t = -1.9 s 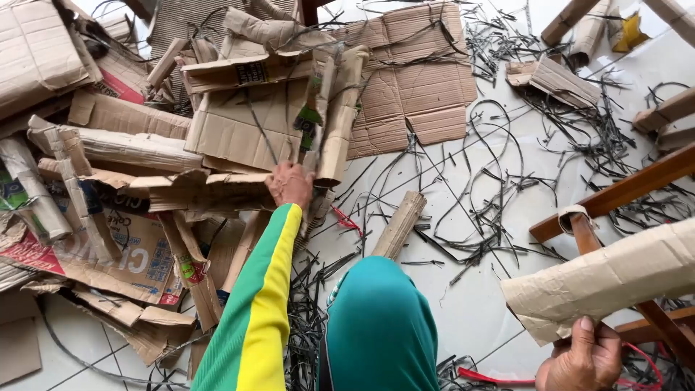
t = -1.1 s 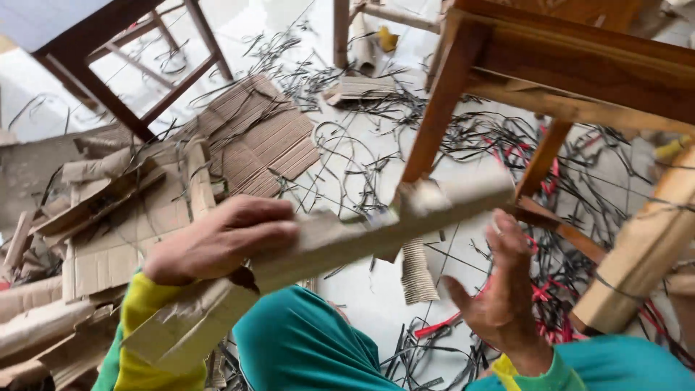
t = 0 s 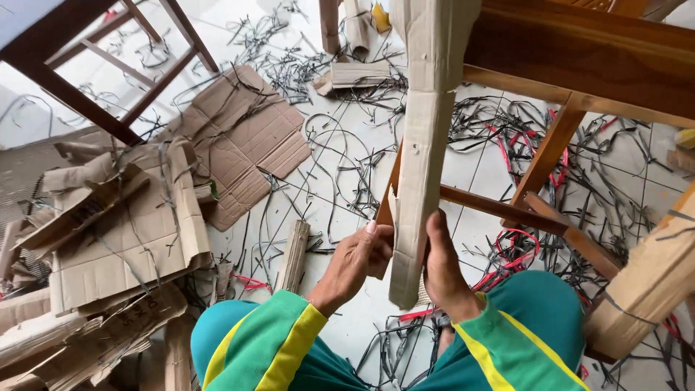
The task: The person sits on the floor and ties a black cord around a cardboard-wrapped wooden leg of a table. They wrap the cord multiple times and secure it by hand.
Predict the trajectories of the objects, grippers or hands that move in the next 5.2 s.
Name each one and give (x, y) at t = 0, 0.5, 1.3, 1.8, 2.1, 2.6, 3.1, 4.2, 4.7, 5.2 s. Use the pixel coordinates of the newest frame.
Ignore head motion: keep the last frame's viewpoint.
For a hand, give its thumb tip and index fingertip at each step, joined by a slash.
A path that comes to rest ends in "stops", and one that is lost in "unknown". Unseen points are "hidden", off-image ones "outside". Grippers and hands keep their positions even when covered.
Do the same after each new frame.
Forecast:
long folded cardboard strip with a torn edge: (421, 174) (420, 169) (410, 170) (409, 176) (421, 176) (440, 164) (444, 156) (432, 173) (423, 178) (419, 193)
left hand: (375, 222)/(394, 234) (377, 230)/(361, 206) (398, 224)/(386, 193) (402, 227)/(398, 207) (409, 231)/(405, 215) (428, 228)/(418, 213) (420, 221)/(409, 212) (418, 217)/(417, 216) (394, 214)/(406, 218) (405, 216)/(418, 224)
right hand: (423, 213)/(410, 194) (424, 214)/(425, 217) (417, 208)/(409, 215) (421, 218)/(417, 216) (409, 258)/(423, 243) (413, 255)/(424, 239) (418, 248)/(422, 228) (416, 252)/(424, 227) (397, 267)/(429, 236) (459, 265)/(454, 267)

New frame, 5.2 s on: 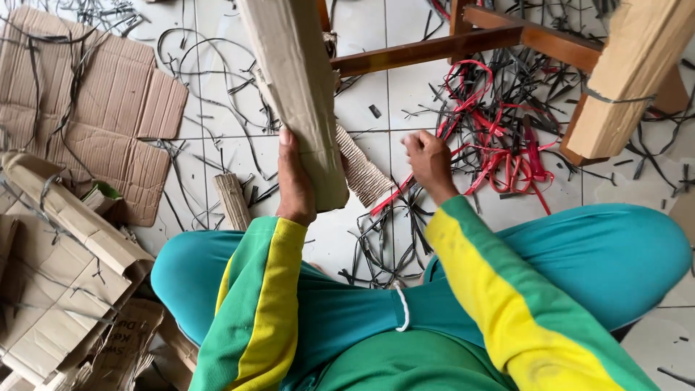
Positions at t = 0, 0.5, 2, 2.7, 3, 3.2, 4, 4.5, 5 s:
long folded cardboard strip with a torn edge: (295, 87) (302, 92) (317, 50) (309, 59) stops
black cord: hidden (408, 148) (352, 153) (304, 155) (302, 158) (311, 156) (311, 182) stops
left hand: (297, 125)/(327, 121) (299, 126)/(327, 124) (313, 140)/(319, 141) (277, 153)/(282, 154) (289, 168)/(288, 168) (302, 168)/(300, 169) (317, 172)/(323, 167) (301, 162)/(310, 163) (320, 174)/(309, 166)
right hand: (403, 138)/(400, 142) (417, 144)/(417, 153) (357, 159)/(345, 156) (358, 162)/(345, 153) (357, 166)/(344, 147) (348, 163)/(346, 146) (342, 165)/(326, 145) (329, 181)/(332, 188) (330, 173)/(320, 159)

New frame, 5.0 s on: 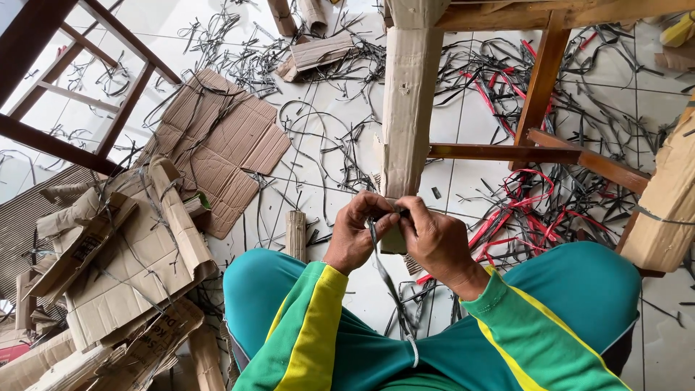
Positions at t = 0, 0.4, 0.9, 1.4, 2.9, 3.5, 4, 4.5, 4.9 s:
black cord: (386, 219) (392, 214) (399, 215) (399, 210) (381, 202) (402, 203) (403, 203) (404, 206) (402, 199)
left hand: (397, 216)/(389, 208) (392, 216)/(395, 209) (396, 215)/(396, 214) (396, 213)/(396, 214) (370, 193)/(362, 175) (394, 207)/(390, 192) (399, 211)/(399, 208) (400, 218)/(401, 216) (371, 198)/(372, 199)
right hand: (403, 219)/(400, 205) (406, 212)/(410, 209) (406, 209)/(414, 211) (411, 206)/(413, 210) (403, 213)/(396, 208) (403, 213)/(405, 216) (407, 206)/(405, 210) (409, 208)/(408, 211) (430, 192)/(424, 194)

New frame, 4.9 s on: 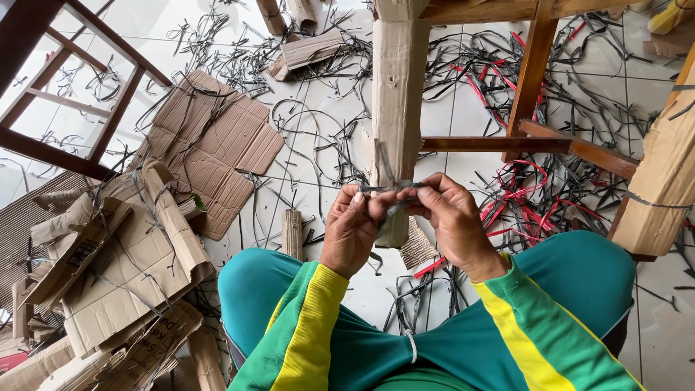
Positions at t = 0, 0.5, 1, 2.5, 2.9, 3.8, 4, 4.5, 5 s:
black cord: (393, 192) (438, 231) (440, 188) (382, 212) (385, 223) stops
left hand: (362, 193)/(364, 194) (384, 264)/(384, 266) (373, 261)/(372, 260) (370, 203)/(368, 204) (384, 211)/(382, 228) (381, 216)/(380, 231) (388, 227)/(377, 223) (383, 228)/(382, 233) (390, 208)/(391, 219)
right hand: (421, 185)/(415, 187) (515, 142)/(506, 150) (452, 195)/(455, 199) (407, 213)/(417, 187) (391, 248)/(390, 243) (379, 212)/(369, 205) (385, 204)/(388, 204) (391, 231)/(391, 233) (400, 221)/(391, 210)

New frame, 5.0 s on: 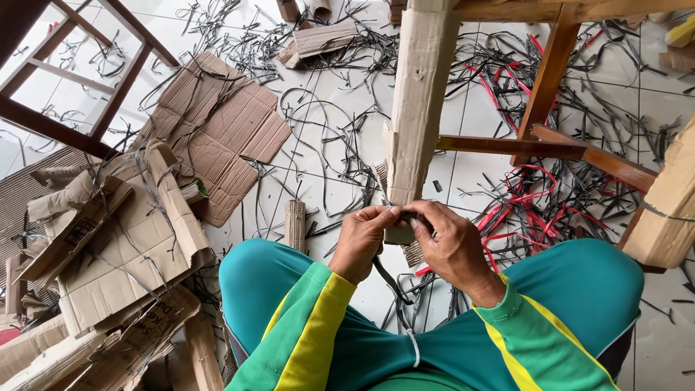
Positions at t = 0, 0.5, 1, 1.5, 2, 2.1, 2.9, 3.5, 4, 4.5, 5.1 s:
left hand: (404, 204)/(404, 215) (394, 214)/(396, 208) (395, 214)/(381, 199) (400, 215)/(389, 199) (405, 222)/(400, 209) (404, 223)/(398, 219) (416, 226)/(420, 229) (410, 240)/(408, 237) (412, 231)/(424, 231) (405, 226)/(410, 228) (424, 221)/(423, 225)
right hand: (415, 218)/(405, 206) (416, 220)/(410, 214) (410, 211)/(397, 198) (410, 215)/(413, 217) (438, 212)/(436, 214) (432, 212)/(433, 209) (423, 203)/(414, 208) (430, 229)/(413, 235) (435, 215)/(419, 212) (434, 213)/(425, 214) (420, 236)/(414, 219)

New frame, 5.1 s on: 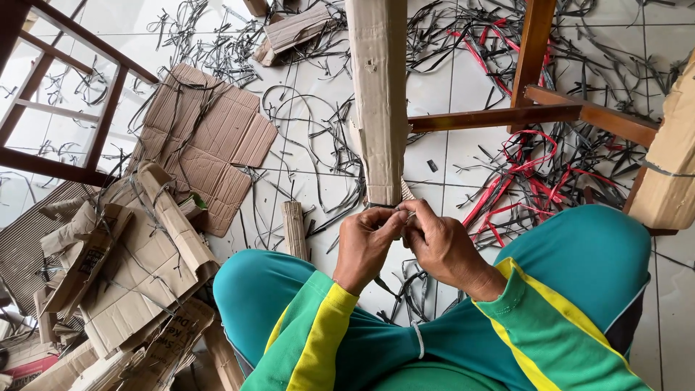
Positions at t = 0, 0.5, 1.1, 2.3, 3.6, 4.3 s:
left hand: (407, 214)/(407, 217) (398, 213)/(400, 213) (387, 217)/(378, 203) (392, 220)/(384, 210) (387, 230)/(396, 219) (396, 224)/(401, 220)
right hand: (407, 228)/(398, 211) (406, 217)/(402, 207) (404, 216)/(401, 215) (410, 211)/(405, 209) (416, 207)/(407, 203) (407, 222)/(395, 210)

